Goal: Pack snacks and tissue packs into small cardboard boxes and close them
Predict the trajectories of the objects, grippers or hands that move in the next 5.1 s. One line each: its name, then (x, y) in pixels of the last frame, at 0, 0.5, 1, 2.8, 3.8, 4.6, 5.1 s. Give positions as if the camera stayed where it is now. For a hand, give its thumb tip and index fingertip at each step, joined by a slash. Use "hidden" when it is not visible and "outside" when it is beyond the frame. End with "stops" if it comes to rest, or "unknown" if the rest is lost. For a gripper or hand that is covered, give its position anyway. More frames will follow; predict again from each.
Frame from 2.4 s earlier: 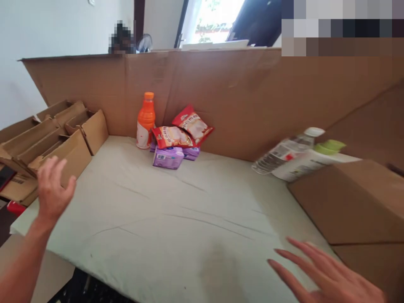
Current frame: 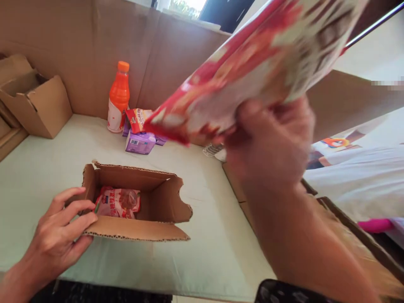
small cardboard box with pink snack inside: (134, 202) (128, 211) (138, 198) (256, 158) (242, 167) stops
small cardboard box: (39, 106) (39, 106) (39, 106) (39, 106) (98, 159) (145, 201) (145, 199)
red snack bag: (144, 137) (116, 203) (131, 201) hidden hidden hidden hidden
red snack bag: (140, 120) (140, 120) (140, 120) (140, 120) (140, 120) (144, 116) (176, 71)
left hand: (85, 220)/(97, 219) (85, 221)/(98, 222) (94, 222)/(89, 194) (98, 211)/(101, 200) (62, 176)/(64, 179) (98, 216)/(107, 223) (99, 214)/(109, 220)

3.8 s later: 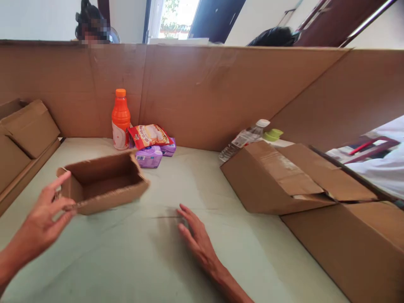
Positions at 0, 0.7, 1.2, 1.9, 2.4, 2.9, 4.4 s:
small cardboard box: (104, 183) (155, 227) (156, 225) (157, 224) (157, 221) (166, 223) (166, 210)
red snack bag: (149, 136) (147, 133) (169, 91) (144, 223) (154, 227) (154, 227) hidden
left hand: (71, 204)/(73, 206) (106, 247)/(116, 255) (107, 244)/(118, 251) (114, 246)/(121, 247) (112, 249)/(122, 247) (116, 248)/(128, 237) (131, 210)/(141, 200)
right hand: (178, 224)/(173, 209) (165, 133)/(157, 125) (184, 103)/(179, 103) (171, 219)/(169, 228) (217, 225)/(209, 210) (197, 250)/(187, 220) (186, 238)/(169, 200)

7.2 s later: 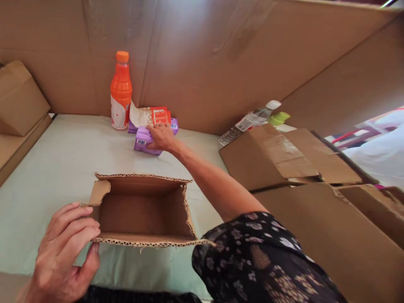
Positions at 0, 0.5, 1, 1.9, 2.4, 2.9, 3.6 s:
small cardboard box: (142, 210) (141, 227) (141, 215) (137, 205) (158, 176) (237, 147) (241, 149)
small taped cardboard box: (20, 98) (20, 98) (20, 98) (20, 98) hidden hidden (1, 103)
purple tissue pack: (148, 141) (156, 202) (127, 209) hidden hidden hidden hidden
left hand: (90, 238)/(101, 236) (95, 236)/(98, 239) (94, 242)/(103, 244) (101, 218)/(111, 197) unknown
right hand: (149, 146)/(148, 129) (165, 227)/(165, 185) (135, 223)/(126, 195) (164, 234)/(151, 199) (176, 199)/(164, 163) (226, 153)/(239, 135) (131, 199)/(127, 188)

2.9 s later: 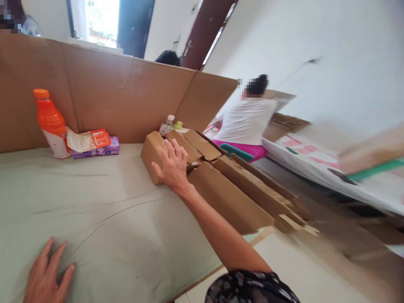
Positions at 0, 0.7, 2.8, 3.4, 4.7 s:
small taped cardboard box: hidden outside (62, 247) stops
Three Squirrels snack pouch: (89, 140) (89, 140) (181, 220) (167, 280) (196, 186)
left hand: (69, 262)/(67, 244) outside outside (132, 271)/(141, 257) outside/(35, 272)
right hand: (154, 164)/(157, 149) (91, 235)/(84, 224) (201, 189)/(196, 195) (190, 252)/(188, 208) (194, 208)/(203, 190)

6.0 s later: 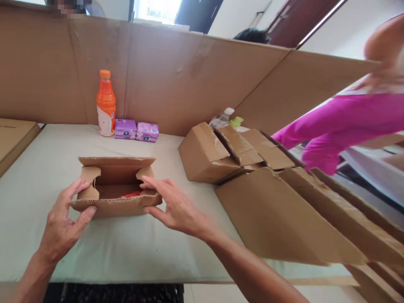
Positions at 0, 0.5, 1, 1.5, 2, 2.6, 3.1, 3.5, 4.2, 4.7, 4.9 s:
small taped cardboard box: (117, 188) (116, 191) (120, 186) (224, 196) (221, 192) (221, 192) (237, 194) (244, 192) (257, 189) (241, 197) (245, 197)
left hand: (91, 203)/(82, 176) (90, 189)/(91, 168) (104, 182)/(111, 169) (163, 214)/(165, 197) (211, 227)/(208, 196) (212, 185)/(192, 159) (218, 178)/(197, 161) (210, 208)/(200, 185) (255, 231)/(311, 213) (255, 242)/(294, 225) (245, 239)/(279, 223)
right hand: (148, 206)/(140, 176) (139, 203)/(134, 178) (147, 210)/(135, 176) (252, 207)/(292, 189) (339, 277)/(345, 269) (348, 266)/(343, 260) (362, 241)/(352, 236) outside (299, 190)/(277, 184) unknown

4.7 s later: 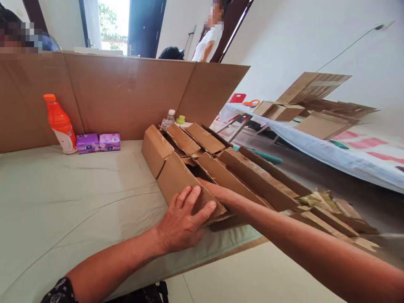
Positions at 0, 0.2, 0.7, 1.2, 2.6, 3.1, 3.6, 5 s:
Three Squirrels snack pouch: hidden hidden (204, 131) (117, 229) (106, 128) stops
left hand: (200, 228)/(215, 204) (195, 227)/(209, 205) (183, 229)/(159, 181) (114, 205)/(117, 204) (198, 186)/(236, 168) (222, 184)/(257, 172) (229, 187)/(244, 179) (149, 185)/(154, 180)

